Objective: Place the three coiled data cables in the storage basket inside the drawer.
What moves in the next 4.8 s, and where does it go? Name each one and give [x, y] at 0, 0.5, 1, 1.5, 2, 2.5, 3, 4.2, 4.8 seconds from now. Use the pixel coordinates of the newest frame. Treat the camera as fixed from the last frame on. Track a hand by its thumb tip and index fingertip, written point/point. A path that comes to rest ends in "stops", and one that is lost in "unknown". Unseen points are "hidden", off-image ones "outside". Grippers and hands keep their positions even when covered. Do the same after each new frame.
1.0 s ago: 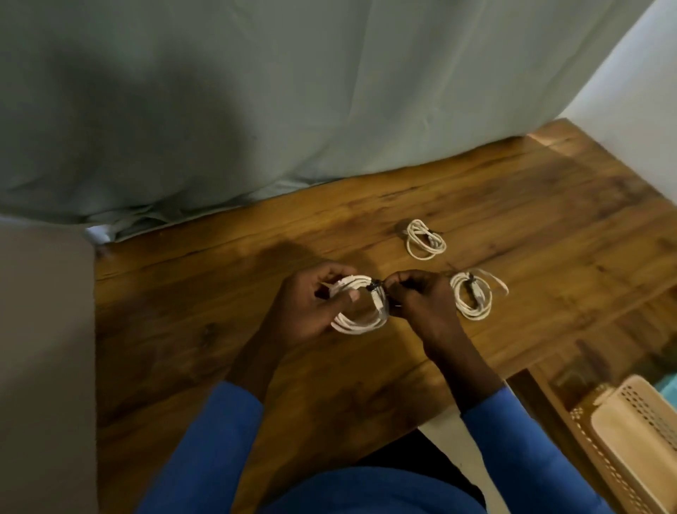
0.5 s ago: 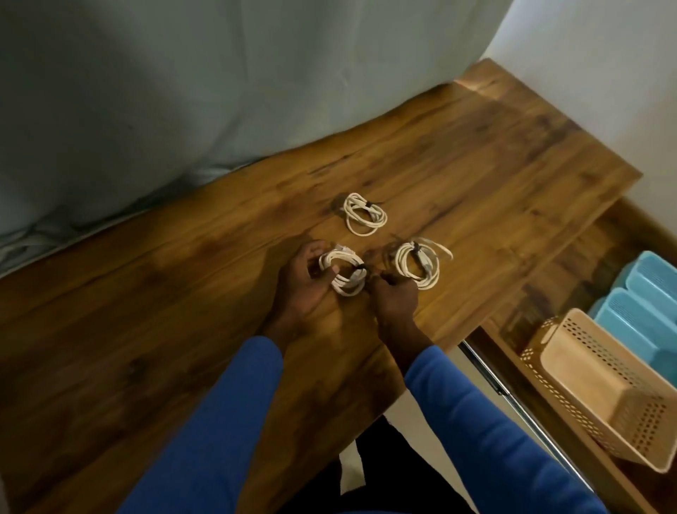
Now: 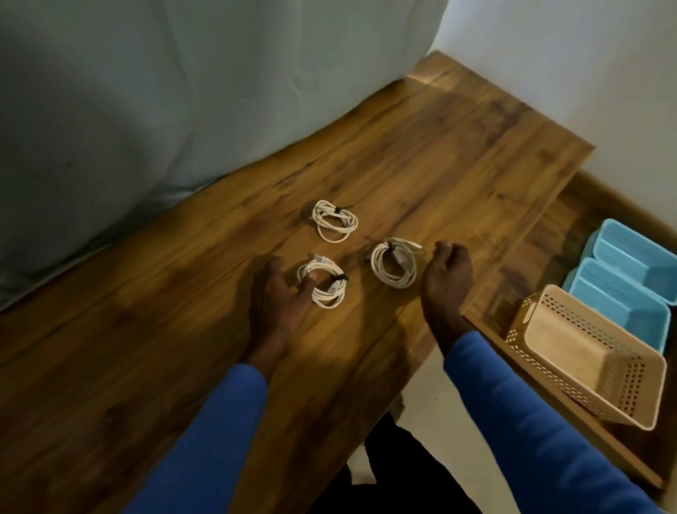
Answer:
coiled white data cable: [323, 282] [323, 286] [391, 278] [578, 316] [562, 345] [625, 301] [617, 323] stops
coiled white data cable: [395, 263] [373, 257] [472, 265] [634, 351] [603, 366] [606, 362] hidden [612, 369] [612, 369]
coiled white data cable: [334, 220] [334, 220] [334, 220] [334, 220] hidden hidden hidden [510, 239] [631, 269]
left hand: [314, 273]/[281, 258] [318, 278]/[306, 268] [388, 268]/[389, 259] [595, 302]/[591, 292] [566, 332]/[568, 330] [630, 288]/[623, 288] [639, 297]/[632, 285] [554, 247]/[548, 216] outside/[658, 255]
right hand: [448, 241]/[442, 242] [374, 258]/[394, 256] [480, 265]/[489, 260] [631, 354]/[652, 350] [587, 374]/[606, 357] [601, 370]/[610, 364] [618, 351]/[624, 342] [566, 264]/[567, 251] outside

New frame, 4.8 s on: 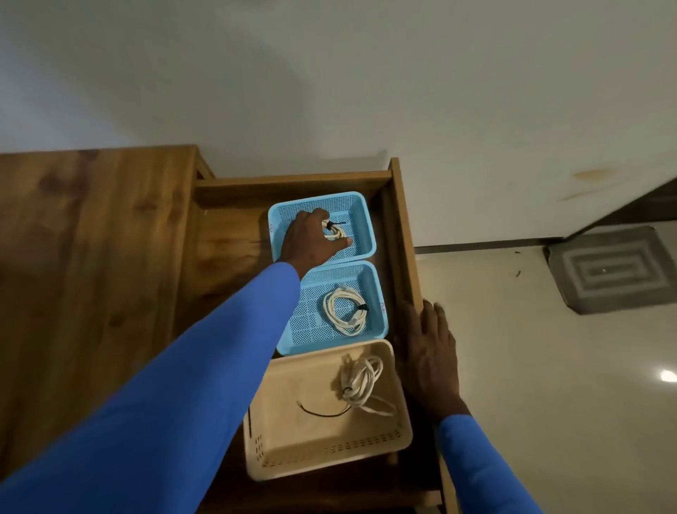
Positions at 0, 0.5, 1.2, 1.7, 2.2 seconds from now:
coiled white data cable: [333, 230] [308, 237] [308, 237] hidden hidden
wooden drawer: [301, 329] [301, 329] [253, 339] [220, 328] hidden
left hand: [352, 240]/[328, 216] [404, 283]/[399, 245] [391, 403]/[384, 382] [235, 427]/[244, 382] [169, 429]/[178, 391]
right hand: [388, 338]/[408, 305] [415, 346]/[429, 321] [380, 403]/[362, 402] [215, 433]/[218, 403] [139, 465]/[134, 453]

